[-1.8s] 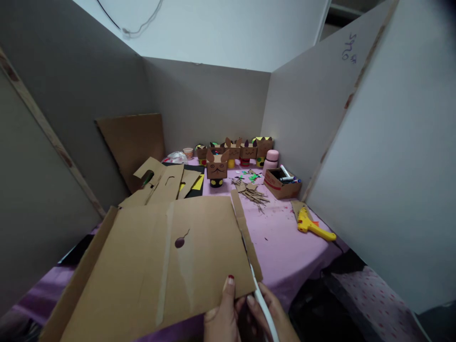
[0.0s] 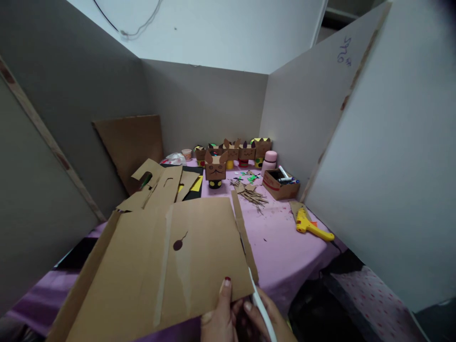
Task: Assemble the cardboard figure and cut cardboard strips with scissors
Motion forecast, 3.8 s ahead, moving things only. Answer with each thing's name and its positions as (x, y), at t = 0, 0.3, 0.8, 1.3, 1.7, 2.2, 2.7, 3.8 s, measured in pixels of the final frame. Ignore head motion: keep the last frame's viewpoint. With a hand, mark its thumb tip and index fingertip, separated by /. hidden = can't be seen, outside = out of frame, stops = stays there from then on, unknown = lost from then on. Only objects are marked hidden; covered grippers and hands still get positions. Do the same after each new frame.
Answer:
large cardboard sheet with a hole: (167, 267) (167, 266) (169, 266) (172, 269) (173, 268) (176, 270) (160, 257) (178, 232)
white-handled scissors: (257, 297) (258, 294) (258, 292) (258, 297) (257, 297) (260, 290) (263, 280) (274, 238)
left hand: (233, 276)/(239, 290) (231, 277)/(234, 281) (231, 280)/(228, 280) (228, 280)/(225, 279) (230, 280)/(229, 281) (232, 285)/(229, 286) (219, 277)/(217, 276) (200, 271)/(197, 262)
right hand: (245, 303)/(236, 293) (246, 301)/(236, 289) (250, 301)/(241, 286) (245, 301)/(239, 301) (243, 302)/(235, 297) (246, 292)/(238, 288) (262, 288)/(247, 287) (253, 259)/(257, 257)

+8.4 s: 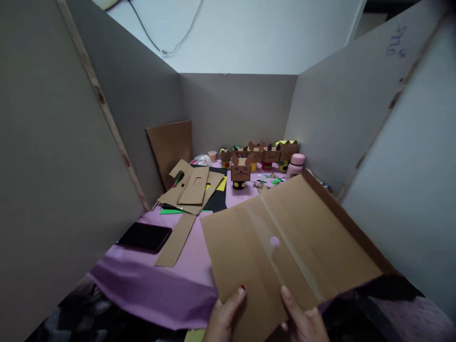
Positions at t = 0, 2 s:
large cardboard sheet with a hole: (281, 249) (239, 248)
left hand: (242, 284)/(241, 273) (224, 291)/(215, 280)

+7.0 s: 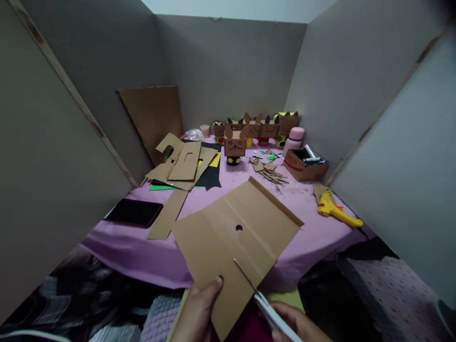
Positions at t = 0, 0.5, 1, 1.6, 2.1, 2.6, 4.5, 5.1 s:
large cardboard sheet with a hole: (234, 243) (233, 245) (233, 245) (231, 244) (232, 245) (232, 245) (230, 244) (222, 238)
left hand: (227, 275)/(221, 259) (221, 273)/(216, 262) (218, 271)/(209, 256) (217, 270)/(208, 255) (217, 271)/(209, 257) (218, 273)/(208, 257) (221, 276)/(217, 265) (213, 268)/(207, 256)

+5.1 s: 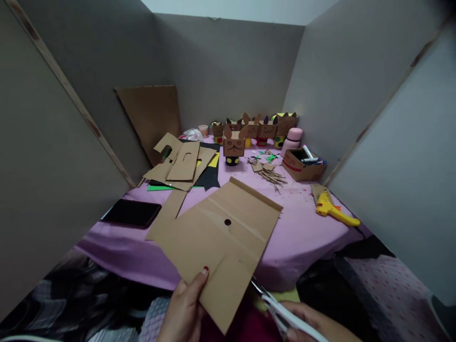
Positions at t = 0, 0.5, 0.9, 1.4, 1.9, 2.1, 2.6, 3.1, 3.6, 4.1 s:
large cardboard sheet with a hole: (222, 238) (229, 245) stops
white-handled scissors: (274, 304) (274, 301) (274, 296) (278, 295) (282, 292) (281, 291) (280, 292) (281, 298) (281, 290) (280, 286)
left hand: (213, 269)/(207, 257) (221, 276)/(217, 263) (221, 277)/(217, 262) (218, 269)/(209, 255) (219, 268)/(212, 254) (219, 268)/(212, 254) (218, 270)/(211, 255) (217, 271)/(209, 258) (220, 268)/(214, 255) (213, 265)/(203, 253)
right hand: (292, 339)/(270, 314) (284, 331)/(267, 313) (280, 322)/(265, 313) (287, 328)/(270, 313) (288, 324)/(279, 316) (287, 323)/(275, 312) (285, 322)/(273, 313) (286, 330)/(270, 317) (275, 308)/(266, 303) (274, 306)/(270, 301)

